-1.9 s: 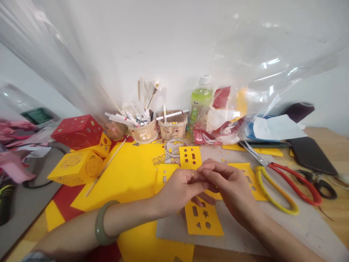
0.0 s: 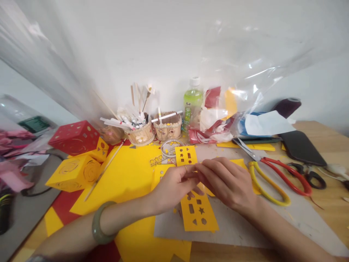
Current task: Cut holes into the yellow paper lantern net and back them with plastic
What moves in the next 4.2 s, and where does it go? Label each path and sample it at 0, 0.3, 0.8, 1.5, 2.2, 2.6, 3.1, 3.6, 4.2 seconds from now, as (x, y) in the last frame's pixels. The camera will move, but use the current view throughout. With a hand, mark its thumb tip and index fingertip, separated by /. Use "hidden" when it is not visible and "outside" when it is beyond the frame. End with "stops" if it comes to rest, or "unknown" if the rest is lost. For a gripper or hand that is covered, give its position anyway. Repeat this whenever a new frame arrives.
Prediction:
clear plastic square: (198, 182) (188, 171) (190, 173) (187, 170) (189, 172) (195, 174) (192, 170) (194, 184) (194, 186)
thin clear protective film: hidden (188, 162) (189, 168) (252, 90) (259, 42) hidden hidden hidden hidden
left hand: (201, 178)/(209, 175) (192, 167)/(201, 163) (190, 156)/(202, 159) (178, 151)/(182, 154) (181, 154)/(186, 156) (191, 161)/(194, 157) (196, 165)/(187, 164) (201, 169)/(202, 182) (200, 169)/(205, 181)
right hand: (203, 174)/(197, 170) (197, 176)/(194, 174) (200, 175)/(195, 170) (272, 73)/(262, 78) (276, 19)/(256, 37) (196, 157)/(194, 156) (203, 153)/(196, 147) (191, 162)/(192, 168) (188, 162)/(187, 166)

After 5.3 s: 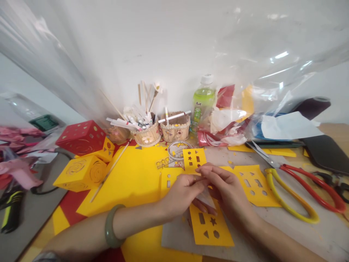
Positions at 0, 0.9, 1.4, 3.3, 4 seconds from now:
clear plastic square: (206, 196) (206, 197) (206, 197) (193, 178) (205, 180)
thin clear protective film: hidden hidden hidden (196, 168) (214, 163)
left hand: (212, 177)/(216, 191) (213, 178)/(217, 192) (212, 178)/(217, 193) (197, 160)/(206, 162) (208, 174)/(208, 148)
right hand: (201, 169)/(196, 174) (200, 170)/(196, 175) (200, 170)/(195, 174) (204, 176)/(202, 182) (222, 163)/(222, 169)

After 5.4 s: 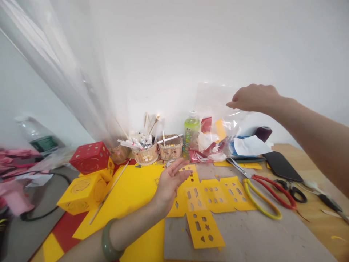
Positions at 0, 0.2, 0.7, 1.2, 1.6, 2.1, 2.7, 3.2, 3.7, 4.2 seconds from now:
thin clear protective film: (231, 114) (232, 113) (234, 114) (236, 108) (242, 103) (247, 102) (265, 106) (200, 114) (203, 129) hidden
right hand: (230, 107)/(235, 107) (230, 105)/(233, 102) (233, 103)/(233, 107) (237, 98)/(235, 96) (256, 94)/(246, 88) (254, 96)/(247, 95) (283, 101)/(270, 95) (206, 110)/(201, 112) (198, 112)/(205, 115) (203, 99)/(206, 99)

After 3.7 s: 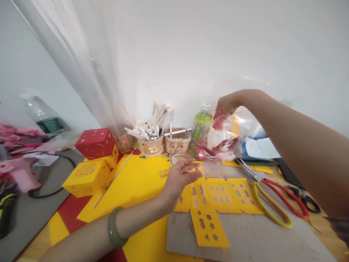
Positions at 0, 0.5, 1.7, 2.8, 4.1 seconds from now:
yellow paper lantern net: (203, 196) (203, 196) (203, 196) (203, 196) (222, 224)
clear plastic square: (198, 183) (198, 184) (215, 175) (210, 180) (205, 205)
left hand: (202, 171)/(195, 161) (203, 172)/(195, 160) (209, 186)/(205, 163) (193, 167)/(196, 164) (198, 224)/(196, 228)
right hand: (212, 105)/(219, 110) (223, 91)/(225, 91) (221, 174)/(219, 172) (225, 174)/(224, 178) (209, 188)/(210, 195)

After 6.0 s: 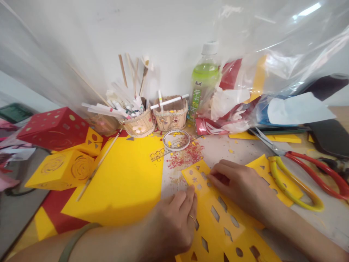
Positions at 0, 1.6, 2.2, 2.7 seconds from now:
yellow paper lantern net: (224, 220) (220, 222) (207, 203) (238, 222)
left hand: (192, 209)/(197, 196) (197, 185)/(200, 160) (189, 182)/(182, 169) (204, 182)/(199, 174)
right hand: (213, 174)/(216, 182) (240, 176)/(231, 178) (252, 140)/(242, 133) (302, 162)/(273, 150)

